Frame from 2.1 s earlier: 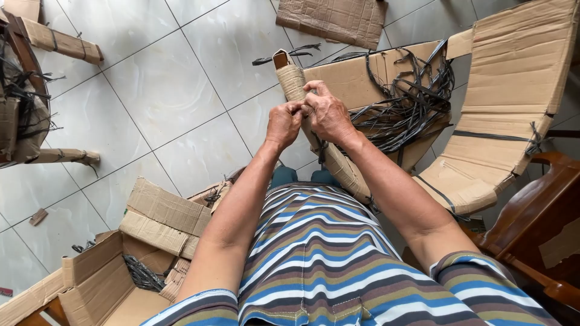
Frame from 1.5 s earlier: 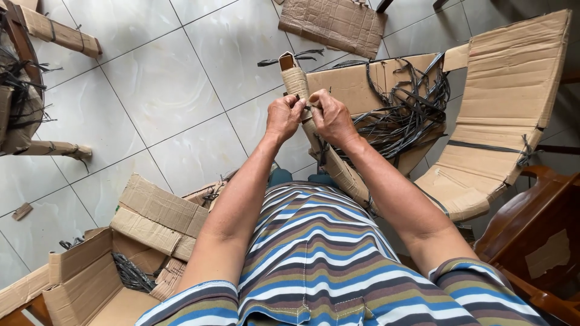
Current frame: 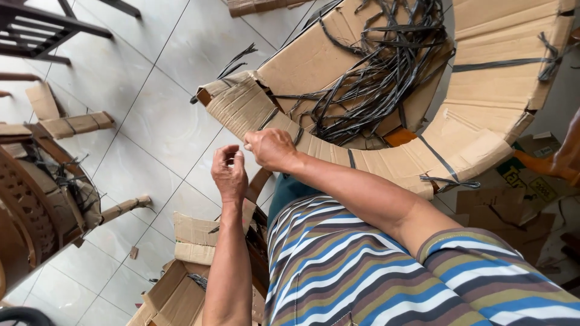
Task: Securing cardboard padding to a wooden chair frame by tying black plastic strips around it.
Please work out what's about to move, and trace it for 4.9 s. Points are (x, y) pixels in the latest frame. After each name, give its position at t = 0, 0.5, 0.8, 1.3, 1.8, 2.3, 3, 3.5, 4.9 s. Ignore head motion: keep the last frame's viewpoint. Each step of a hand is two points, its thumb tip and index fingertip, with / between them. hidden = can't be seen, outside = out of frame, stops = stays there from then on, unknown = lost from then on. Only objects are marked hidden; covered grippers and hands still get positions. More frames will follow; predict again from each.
black plastic strip: (266, 121) (248, 151) (246, 152) (247, 150) (246, 151) (254, 143) (248, 140) (239, 143) (239, 133)
left hand: (238, 151)/(236, 147) (255, 158)/(247, 150) (253, 155)/(242, 149) (245, 152)/(252, 159) (242, 153)/(247, 158) (241, 154)/(247, 159) (255, 144)/(254, 139) (254, 140)/(257, 138) (247, 144)/(232, 130)
right hand: (249, 146)/(254, 148) (247, 148)/(250, 153) (249, 145)/(250, 151) (245, 148)/(249, 152) (244, 147)/(249, 151) (263, 130)/(268, 132) (247, 143)/(254, 146) (239, 136)/(239, 133) (244, 137)/(246, 137)

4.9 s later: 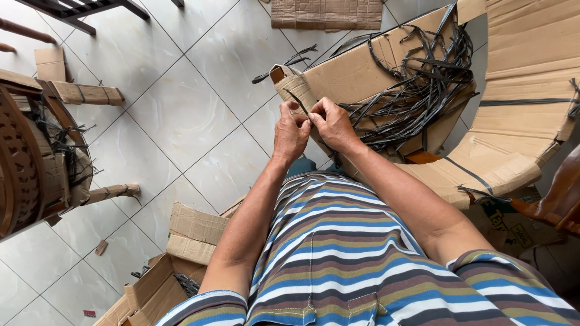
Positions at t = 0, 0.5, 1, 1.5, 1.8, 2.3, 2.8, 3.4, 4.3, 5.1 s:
black plastic strip: (304, 110) (307, 116) (309, 119) stops
black plastic strip: hidden hidden hidden hidden hidden hidden hidden hidden (361, 113) (398, 73)
left hand: (309, 123)/(298, 107) (309, 124)/(300, 110) (304, 124)/(302, 113) (305, 124)/(306, 123) (310, 127)/(304, 125) (309, 126)/(304, 129) (301, 130)/(300, 130) (303, 105)/(277, 89) (291, 77)/(265, 66) (294, 81)/(267, 71)
right hand: (310, 115)/(312, 115) (311, 119)/(305, 118) (311, 119)/(312, 120) (312, 122)/(310, 125) (311, 120)/(309, 123) (310, 120)/(308, 121) (312, 114)/(315, 117) (342, 134)/(337, 130) (361, 114)/(367, 109) (406, 98)/(404, 73)

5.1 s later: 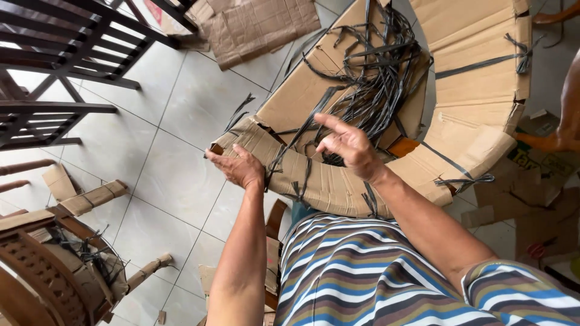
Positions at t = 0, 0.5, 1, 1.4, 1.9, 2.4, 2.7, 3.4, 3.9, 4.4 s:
black plastic strip: (310, 120) (286, 144) (317, 178) (303, 185) (285, 160) (313, 143) (327, 140) (392, 137) (373, 121) (286, 130)
left hand: (235, 146)/(206, 150) (242, 167)/(263, 149) (299, 194)/(305, 200) (287, 162)/(302, 150) (277, 154)/(292, 164) (256, 170)/(265, 188) (239, 179)/(244, 198) (261, 217)/(257, 236) (254, 231)/(257, 230) (269, 215)/(272, 214)
right hand: (326, 142)/(318, 116) (318, 157)/(313, 126) (340, 123)/(330, 117) (318, 202)/(301, 200) (322, 168)/(312, 145) (376, 91)/(364, 102) (433, 80)/(421, 86) (540, 7)/(519, 9) (373, 64)/(376, 64) (286, 134)/(291, 135)

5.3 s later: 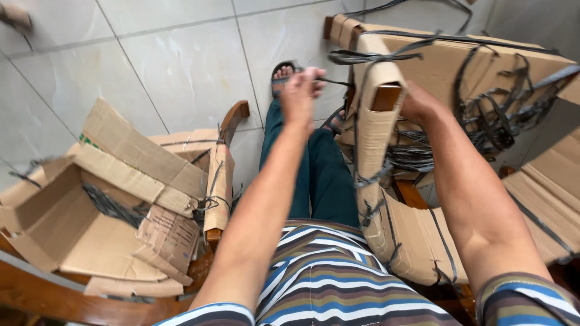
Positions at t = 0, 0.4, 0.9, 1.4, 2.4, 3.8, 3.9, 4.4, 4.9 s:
black plastic strip: (337, 82) (347, 101) (418, 150) (419, 130) (403, 128) (391, 134) (390, 134) (384, 138) (375, 134)
left hand: (312, 69)/(319, 71) (262, 95)/(270, 95) (428, 171)/(419, 163) (429, 125)/(419, 134) (385, 133)/(385, 129) (384, 126)/(379, 130) (382, 122)/(379, 127) (378, 115)/(374, 126) (382, 104)/(380, 103)
right hand: (381, 99)/(376, 104) (444, 110)/(431, 123) (413, 140)/(409, 140) (397, 153)/(393, 145) (406, 161)/(408, 150) (404, 137)/(399, 135) (405, 141)/(400, 138) (385, 151)/(391, 141) (380, 152)/(375, 150)

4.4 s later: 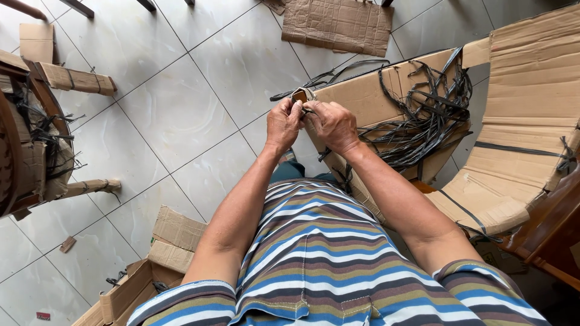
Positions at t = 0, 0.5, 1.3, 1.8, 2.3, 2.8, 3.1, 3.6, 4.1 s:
left hand: (299, 102)/(303, 111) (298, 96)/(299, 98) (306, 122)/(303, 124) (301, 116)/(303, 122) (297, 116)/(298, 125) (297, 101)/(296, 109) (296, 100)/(288, 110) (303, 120)/(296, 123) (309, 116)/(308, 125)
right hand: (306, 113)/(305, 106) (309, 118)/(307, 120) (310, 115)/(309, 118) (307, 110)/(308, 112) (324, 107)/(327, 110) (331, 107)/(333, 112) stops

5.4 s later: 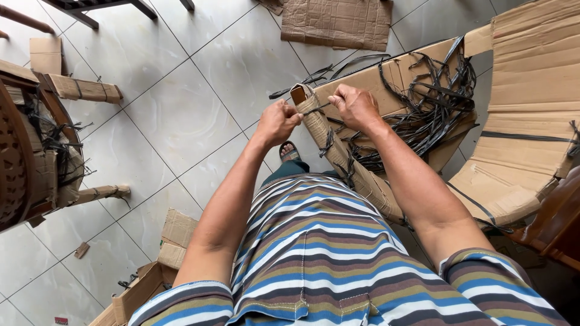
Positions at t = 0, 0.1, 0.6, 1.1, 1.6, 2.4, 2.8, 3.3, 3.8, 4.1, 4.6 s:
black plastic strip: (315, 109) (316, 109) (320, 105) (314, 101) (310, 99) (313, 99) (310, 103) (305, 100) (305, 100) (306, 101) (307, 104)
left hand: (300, 117)/(299, 121) (305, 117)/(302, 120) (318, 112)/(317, 107) (315, 109)/(317, 107) (315, 112)/(315, 108) (316, 109)/(313, 112) (315, 107)/(313, 108) (305, 97)/(308, 100) (307, 114)/(299, 88) (307, 115)/(299, 88) (305, 112)/(303, 92)
right hand: (332, 99)/(336, 104) (333, 102)/(336, 107) (325, 95)/(330, 101) (330, 88)/(319, 88) (311, 102)/(314, 106) (363, 82)/(363, 56) (316, 104)/(311, 102) (312, 105)/(311, 105) (312, 103)/(307, 102) (311, 106)/(306, 105) (310, 108)/(309, 109)

